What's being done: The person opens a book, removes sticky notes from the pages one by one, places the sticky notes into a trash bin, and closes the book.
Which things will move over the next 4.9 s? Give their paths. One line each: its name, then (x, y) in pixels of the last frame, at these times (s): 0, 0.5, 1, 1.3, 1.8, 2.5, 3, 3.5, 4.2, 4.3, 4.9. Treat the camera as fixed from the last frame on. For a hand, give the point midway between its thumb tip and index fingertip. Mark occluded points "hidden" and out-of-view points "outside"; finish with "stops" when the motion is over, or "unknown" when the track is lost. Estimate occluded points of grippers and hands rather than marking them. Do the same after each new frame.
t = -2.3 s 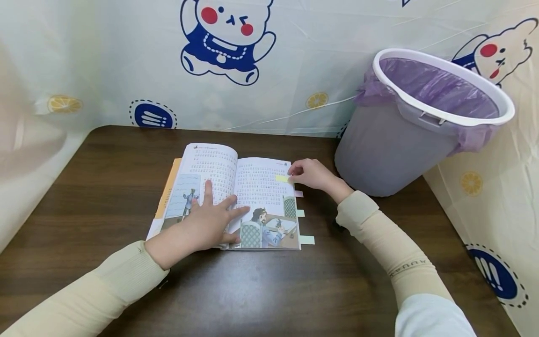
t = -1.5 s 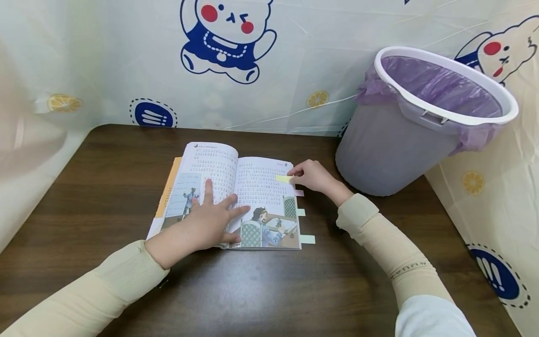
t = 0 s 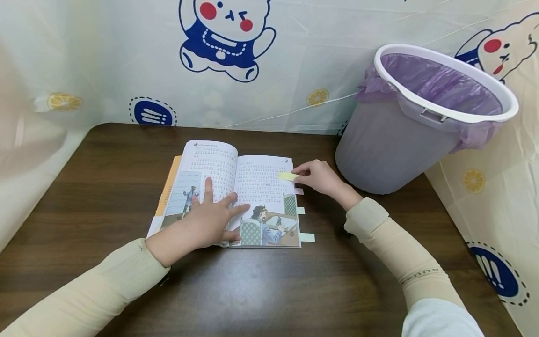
yellow sticky note strip: (288, 176) (292, 175) (301, 170) (303, 169) (307, 164) (323, 145) (347, 120) (396, 82) (450, 63) (451, 63) (430, 94)
right hand: (285, 177) (290, 177) (299, 171) (303, 170) (310, 165) (329, 150) (354, 123) (404, 91) (447, 73) (447, 75) (447, 85)

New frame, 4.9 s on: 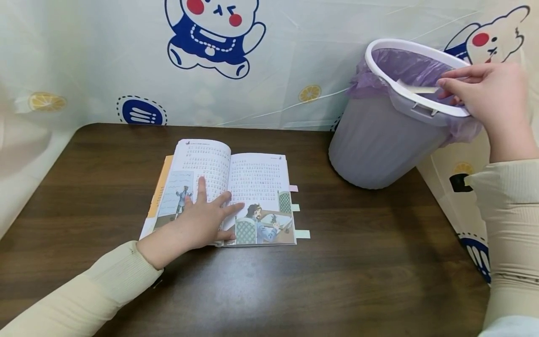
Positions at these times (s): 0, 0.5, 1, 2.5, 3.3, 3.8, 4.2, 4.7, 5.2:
right hand: (437, 80) (437, 84) (434, 85) (358, 116) (302, 154) (287, 169) (284, 181) (283, 188) (285, 188)

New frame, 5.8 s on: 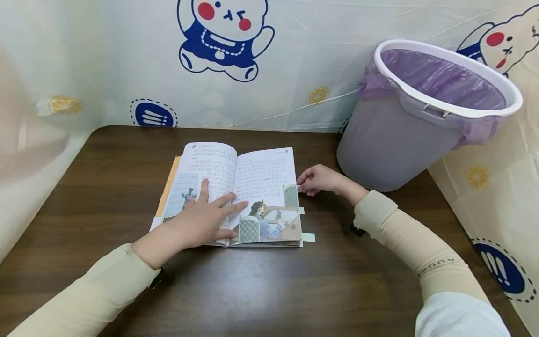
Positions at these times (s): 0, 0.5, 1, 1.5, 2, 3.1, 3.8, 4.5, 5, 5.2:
pink sticky note strip: (300, 188) (299, 180) (289, 168) (273, 163) (255, 158) (282, 186) (279, 185) (283, 184) stops
left hand: (234, 220) (231, 217) (219, 204) (223, 176) (243, 172) (178, 177) (175, 195) (219, 205) (244, 213) (245, 215)
right hand: (290, 188) (290, 183) (278, 172) (252, 164) (242, 161) (277, 189) (274, 182) (274, 188) stops

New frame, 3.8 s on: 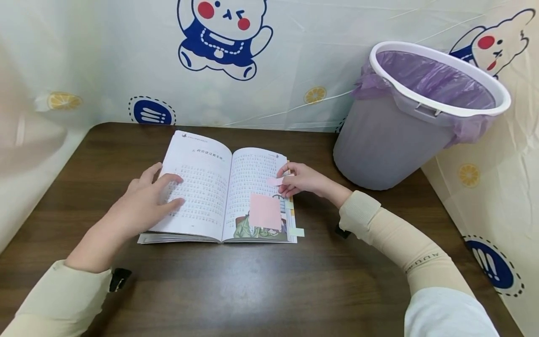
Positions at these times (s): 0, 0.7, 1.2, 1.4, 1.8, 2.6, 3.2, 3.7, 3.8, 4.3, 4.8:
pink sticky note strip: (276, 182) (280, 181) (280, 182) (281, 182) (281, 185) (281, 185) (281, 185) (283, 186) (284, 186) (288, 182) (297, 174)
left hand: (173, 192) (217, 201) (242, 210) (243, 212) (245, 215) (245, 216) unknown
right hand: (271, 180) (272, 185) (274, 187) (273, 186) (276, 186) (282, 186) (283, 187) (285, 189) (286, 188) (290, 185) (300, 179)

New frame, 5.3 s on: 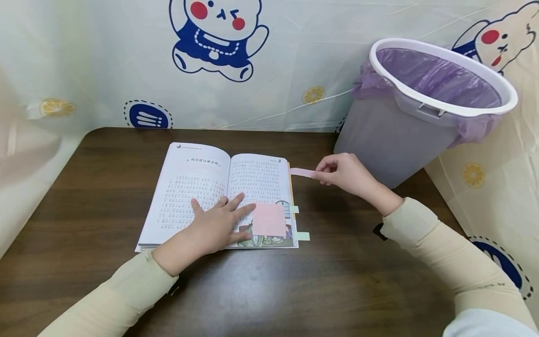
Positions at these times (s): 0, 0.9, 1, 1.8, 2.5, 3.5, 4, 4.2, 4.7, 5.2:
pink sticky note strip: (303, 172) (311, 156) (315, 149) (335, 123) (373, 92) (426, 62) (437, 63) (443, 65) (444, 68) hidden
right hand: (307, 178) (317, 161) (322, 155) (344, 132) (383, 103) (434, 75) (446, 74) (450, 73) (455, 75) (449, 83)

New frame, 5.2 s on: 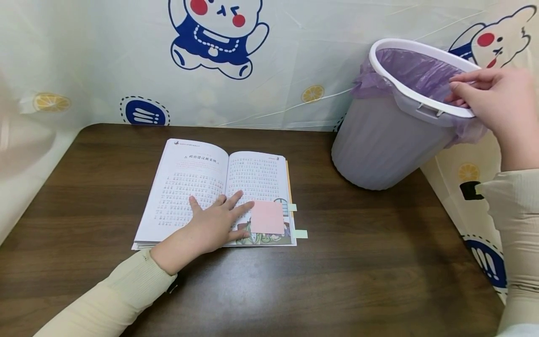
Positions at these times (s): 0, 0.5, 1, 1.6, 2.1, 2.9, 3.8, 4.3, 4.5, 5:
right hand: (447, 85) (444, 86) (451, 76) (463, 63) (417, 103) (319, 168) (269, 231) (267, 227) (267, 226) (278, 220)

